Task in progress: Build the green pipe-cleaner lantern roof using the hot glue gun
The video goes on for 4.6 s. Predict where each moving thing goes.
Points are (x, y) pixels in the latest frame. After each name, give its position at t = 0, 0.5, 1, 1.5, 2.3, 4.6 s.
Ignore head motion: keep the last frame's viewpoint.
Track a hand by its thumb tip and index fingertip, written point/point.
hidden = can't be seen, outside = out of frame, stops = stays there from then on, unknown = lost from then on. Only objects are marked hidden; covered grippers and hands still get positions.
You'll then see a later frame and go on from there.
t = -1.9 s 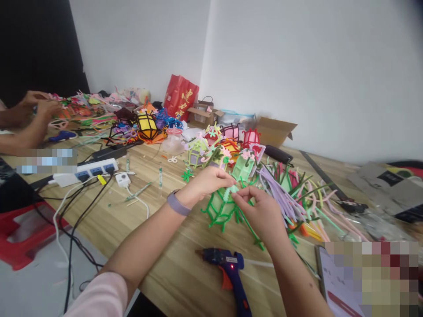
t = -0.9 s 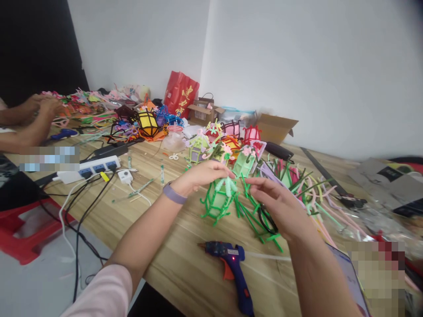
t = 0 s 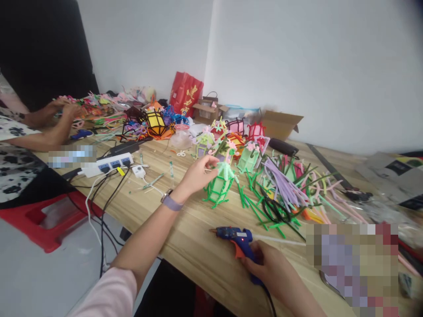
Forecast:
green pipe-cleaner lantern: (219, 185) (221, 185) (223, 200) stops
blue hot glue gun: (241, 240) (292, 214) (283, 203) (286, 214) (285, 217) (263, 187)
left hand: (216, 170)/(218, 163) (224, 174)/(225, 169) (221, 182)/(222, 185) (225, 190)/(222, 190) (229, 196)/(223, 196) (229, 200)/(221, 203)
right hand: (244, 257)/(247, 259) (280, 226)/(277, 218) (272, 210)/(266, 211) (264, 218)/(265, 219) (266, 216)/(271, 229) (257, 190)/(278, 211)

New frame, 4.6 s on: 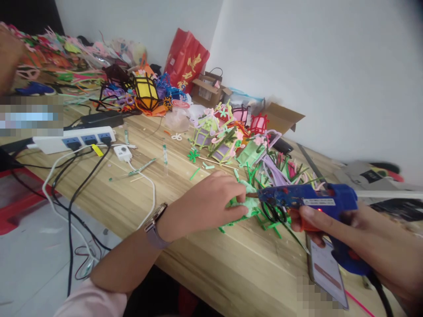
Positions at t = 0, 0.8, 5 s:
blue hot glue gun: (315, 204) hidden (374, 238)

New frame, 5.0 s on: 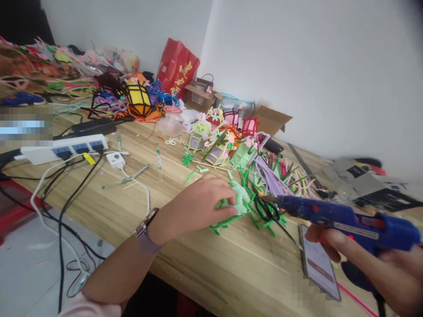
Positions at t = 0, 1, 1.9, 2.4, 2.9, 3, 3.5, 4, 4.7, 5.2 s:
blue hot glue gun: (347, 229) (253, 250) stops
left hand: (240, 213)/(229, 212) (237, 205)/(230, 203) (233, 198)/(231, 197) (231, 194)/(228, 197) (232, 195)/(228, 199) (232, 194)/(228, 199) (233, 196)/(226, 199) (233, 197)/(224, 192) (235, 194)/(231, 192) (238, 196)/(231, 195)
right hand: (318, 229)/(313, 240) (252, 195)/(248, 189) (246, 193)/(243, 195) (245, 195)/(243, 197) (244, 197)/(242, 200) (244, 198)/(242, 200) (243, 197)/(242, 201) (242, 197)/(242, 201) (242, 195)/(240, 198) (241, 195)/(238, 198)

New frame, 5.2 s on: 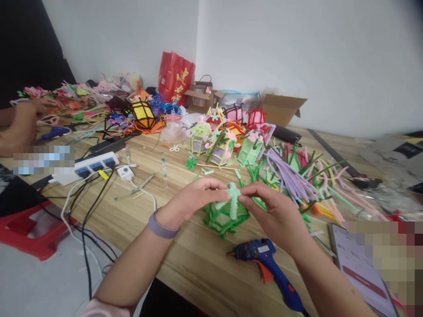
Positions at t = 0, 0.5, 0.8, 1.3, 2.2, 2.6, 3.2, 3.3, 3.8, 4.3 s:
green pipe-cleaner lantern: (226, 211) (226, 211) (226, 211) (226, 212) (227, 212) (227, 212) (225, 211) (222, 205) (227, 193) (223, 191)
left hand: (235, 197)/(230, 197) (233, 198)/(227, 201) (234, 199)/(229, 197) (238, 201)/(228, 203) (237, 204)/(219, 183) (236, 204)/(225, 183) (233, 199)/(234, 182) (227, 188)/(226, 174) (225, 177)/(221, 173) (225, 190)/(224, 164)
right hand: (240, 196)/(238, 199) (241, 196)/(239, 199) (240, 196)/(239, 200) (240, 197)/(238, 199) (242, 197)/(238, 199) (241, 196)/(238, 199) (244, 197)/(239, 192) (244, 200)/(241, 188) (239, 198)/(234, 187) (261, 187)/(255, 183)

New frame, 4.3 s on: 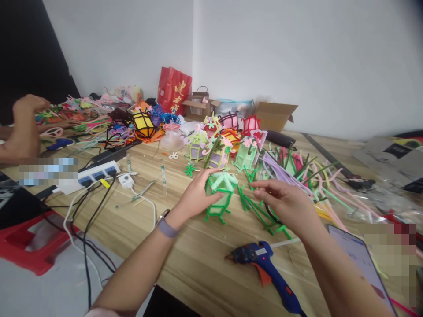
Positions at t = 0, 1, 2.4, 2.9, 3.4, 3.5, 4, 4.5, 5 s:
green pipe-cleaner lantern: (219, 195) (209, 198) (213, 202) stops
short mint-green pipe-cleaner piece: hidden hidden (223, 189) (224, 189) (225, 189) (225, 189) (224, 191) (247, 183) (247, 187)
left hand: (221, 194)/(219, 169) (219, 201)/(217, 170) (222, 203)/(223, 179) (222, 203)/(222, 180) (222, 214)/(222, 179) (222, 212)/(223, 179) (226, 212)/(224, 178) (226, 206)/(223, 177) (226, 206)/(225, 175)
right hand: (253, 190)/(249, 186) (244, 175)/(243, 180) (224, 191)/(225, 197) (224, 190)/(225, 196) (226, 191)/(226, 199) (226, 191)/(226, 199) (225, 191)/(227, 201) (247, 189)/(252, 196) (245, 191)/(247, 196)

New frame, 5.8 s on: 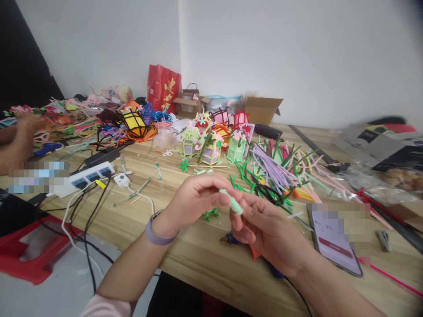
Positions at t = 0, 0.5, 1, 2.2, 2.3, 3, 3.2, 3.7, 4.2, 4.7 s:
green pipe-cleaner lantern: (209, 207) (209, 207) (209, 207) (209, 207) (209, 207) (197, 189) (197, 189) (198, 189) (200, 189) (202, 190)
blue hot glue gun: (251, 247) (252, 239) (293, 228) (273, 200) stops
short mint-green pipe-cleaner piece: (232, 202) (222, 185) (190, 164) (182, 173) (182, 173) (187, 177) (188, 178) (190, 179) (191, 180) hidden
left hand: (233, 198)/(235, 197) (225, 176)/(224, 176) (188, 157)/(190, 156) (189, 168)/(198, 173) (191, 167)/(199, 174) (199, 170)/(200, 182) (200, 171)/(200, 183) (201, 172)/(198, 184) (203, 174)/(198, 185) (208, 181)/(199, 187)
right hand: (235, 200)/(229, 208) (260, 251)/(263, 254) (285, 238)/(284, 246) (259, 202)/(260, 221) (257, 201)/(260, 222) (256, 201)/(263, 224) (258, 201)/(265, 225) (259, 202)/(268, 227) (259, 202)/(270, 227) (257, 199)/(270, 228)

